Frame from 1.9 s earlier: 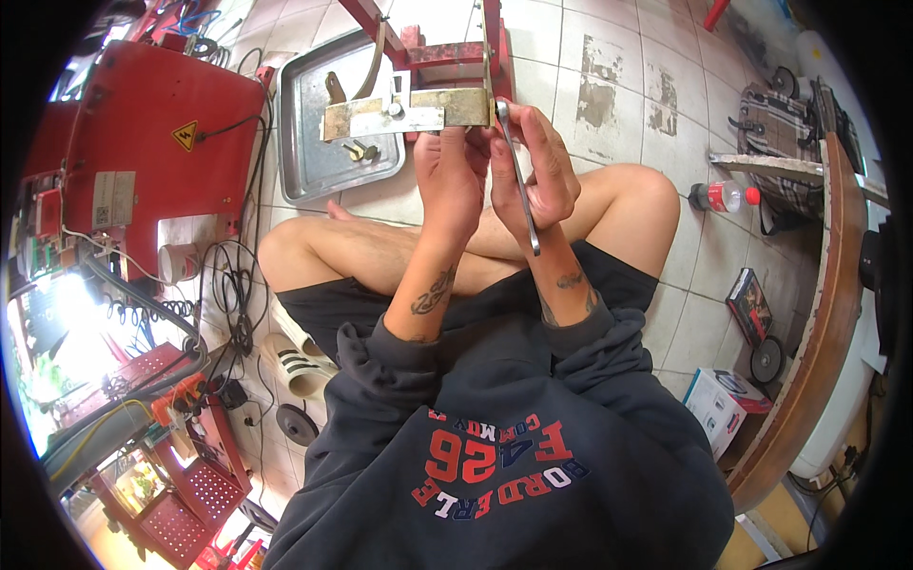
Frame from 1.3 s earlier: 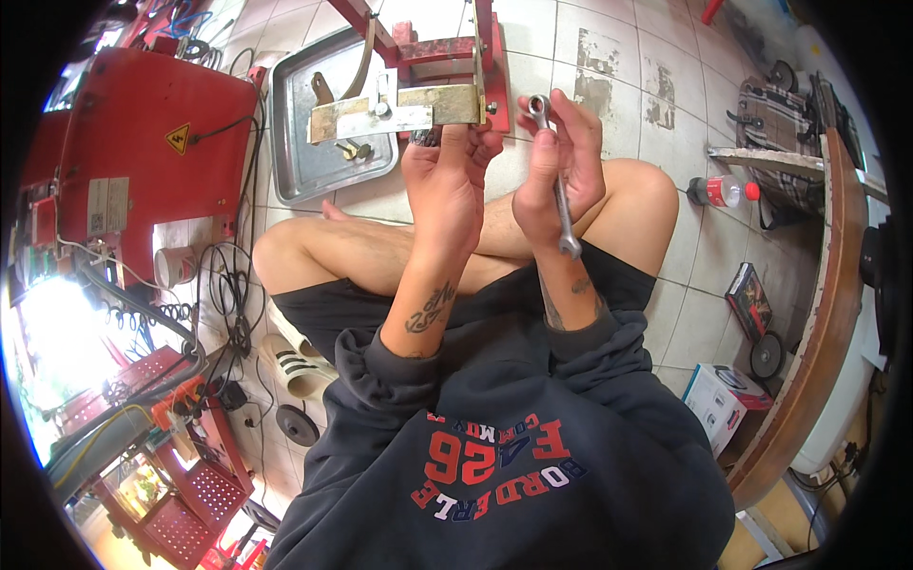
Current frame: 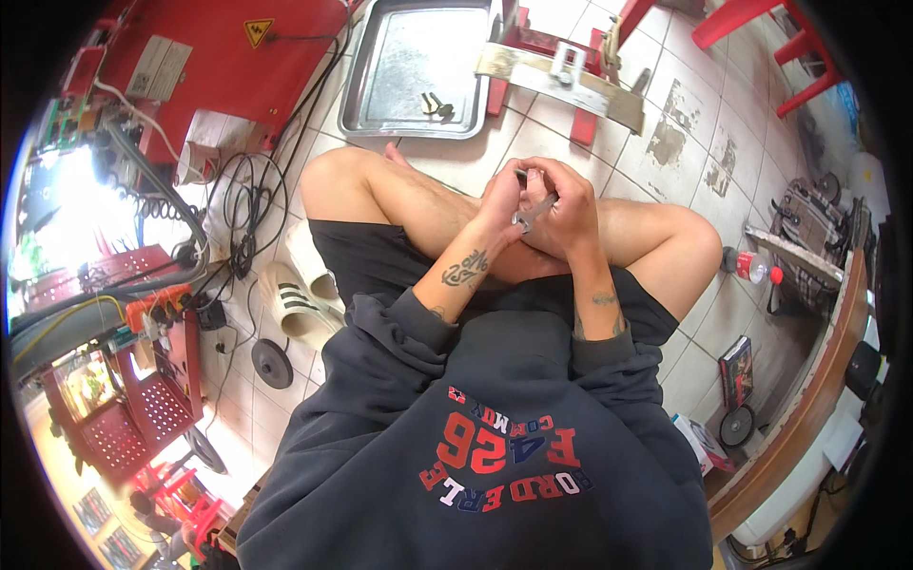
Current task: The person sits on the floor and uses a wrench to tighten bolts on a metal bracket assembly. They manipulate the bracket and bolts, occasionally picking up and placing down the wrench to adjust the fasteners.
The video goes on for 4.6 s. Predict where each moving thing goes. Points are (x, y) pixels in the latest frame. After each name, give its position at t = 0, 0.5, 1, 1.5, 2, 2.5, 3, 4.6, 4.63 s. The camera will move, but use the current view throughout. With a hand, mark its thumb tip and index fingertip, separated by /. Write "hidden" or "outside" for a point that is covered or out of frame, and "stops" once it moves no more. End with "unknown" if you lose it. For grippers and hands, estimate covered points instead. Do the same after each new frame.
steel combination wrench: (534, 212) (580, 160) (580, 159) (670, 150) (646, 152) (608, 156) (544, 166) (524, 126) (526, 124)
curved metal bracket assembly: (559, 84) (559, 84) (559, 84) (559, 84) (559, 84) (559, 84) (559, 84) (619, 108) (619, 108)
left hand: (524, 160)/(538, 166) (440, 96)/(446, 110) (458, 113)/(456, 118) (483, 69)/(495, 49) (522, 109)/(532, 88) unknown
right hand: (538, 172)/(533, 164) (557, 153)/(545, 158) (554, 152)/(544, 158) (676, 134)/(643, 98) (720, 184)/(708, 144) (513, 228)/(509, 216) (557, 161)/(544, 156) (654, 120)/(661, 103) (654, 119)/(660, 102)

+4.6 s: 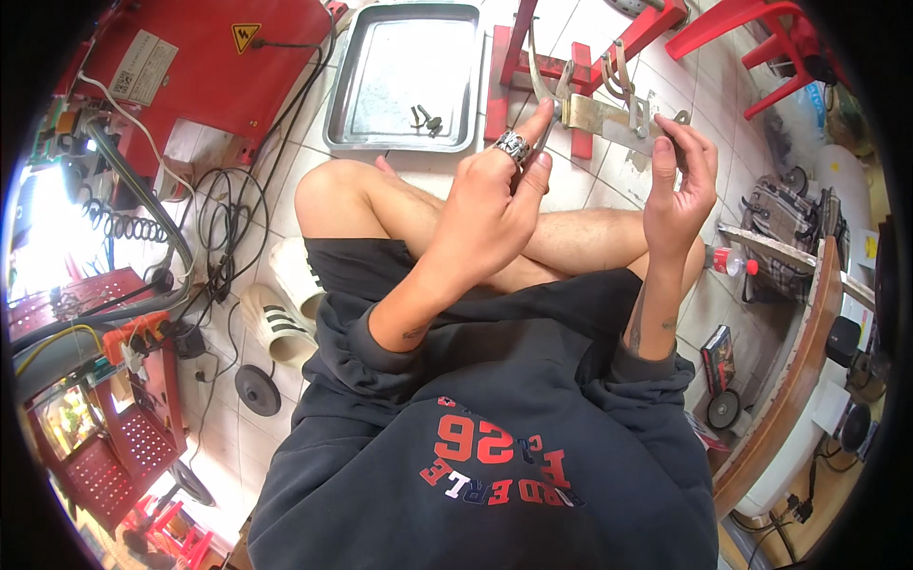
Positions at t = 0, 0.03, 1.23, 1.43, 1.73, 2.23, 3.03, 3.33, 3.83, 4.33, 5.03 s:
steel combination wrench: (541, 142) (542, 140) (527, 119) (526, 117) (528, 115) (481, 61) (513, 118) (523, 116) (520, 170) (503, 183) (516, 122)
left hand: (545, 161)/(543, 107) (546, 162)/(543, 107) (502, 110)/(541, 96) (510, 108)/(545, 94) (501, 104)/(545, 90) (507, 50)/(541, 48) (520, 130)/(521, 93) (526, 131)/(532, 93) (537, 170)/(524, 115) (497, 164)/(527, 101) (530, 112)/(537, 91)
right hand: (654, 138)/(659, 122) (654, 138)/(658, 122) (648, 138)/(644, 129) (649, 140)/(645, 127) (648, 136)/(645, 125) (646, 138)/(643, 128) (643, 133)/(643, 125) (641, 133)/(643, 125) (646, 135)/(644, 127) (633, 133)/(653, 105) (538, 113)/(535, 105)

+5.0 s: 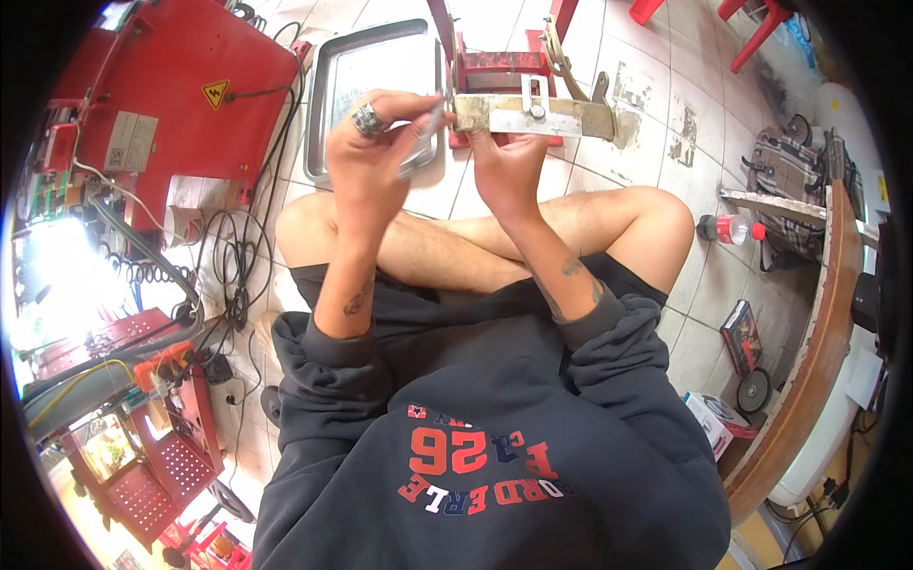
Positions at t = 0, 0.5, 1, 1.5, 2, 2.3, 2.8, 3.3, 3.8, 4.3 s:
steel combination wrench: (425, 133) (357, 97) (394, 80) (425, 62) (438, 116) (439, 117) (400, 131) (468, 96) (401, 86) (412, 116)
left hand: (438, 119)/(438, 97) (420, 111)/(416, 112) (437, 118)/(436, 89) (435, 96)/(431, 68) (433, 116)/(448, 89) (434, 115)/(440, 92) (417, 110)/(432, 101) (459, 113)/(446, 109) (421, 119)/(439, 116) (467, 136)/(440, 116)

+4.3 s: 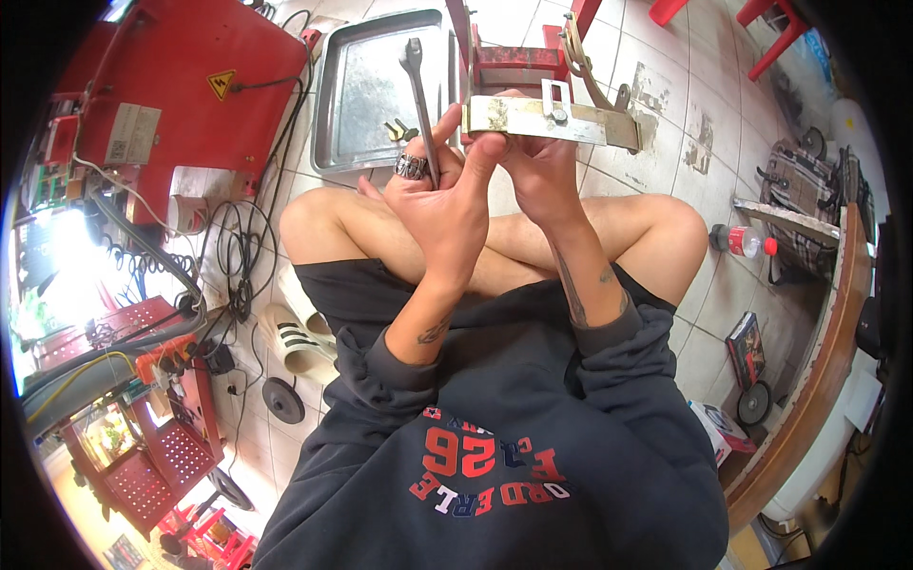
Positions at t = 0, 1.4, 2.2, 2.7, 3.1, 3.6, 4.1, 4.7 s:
left hand: (482, 137)/(454, 114) (451, 142)/(445, 111) stops
right hand: (482, 131)/(480, 111) (471, 131)/(462, 115) (477, 127)/(470, 114) (476, 133)/(471, 119) (476, 128)/(475, 112) (475, 134)/(478, 115) (479, 130)/(497, 82) (477, 131)/(496, 77)

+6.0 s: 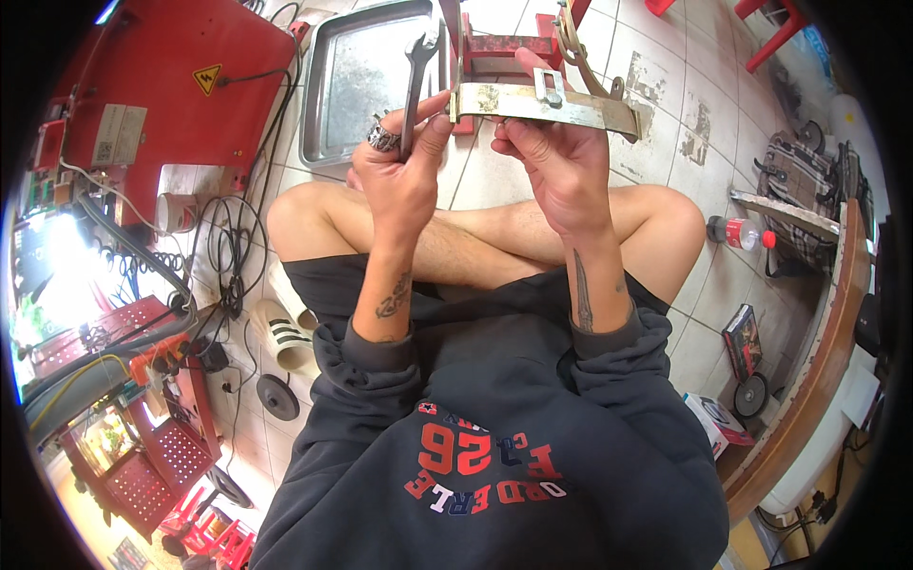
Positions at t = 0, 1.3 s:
steel combination wrench: (412, 98) (360, 77)
short hex bolt: (447, 110) (365, 96)
left hand: (446, 119)/(442, 97) (359, 92)/(356, 103)
right hand: (509, 125)/(526, 56) (520, 120)/(557, 84)

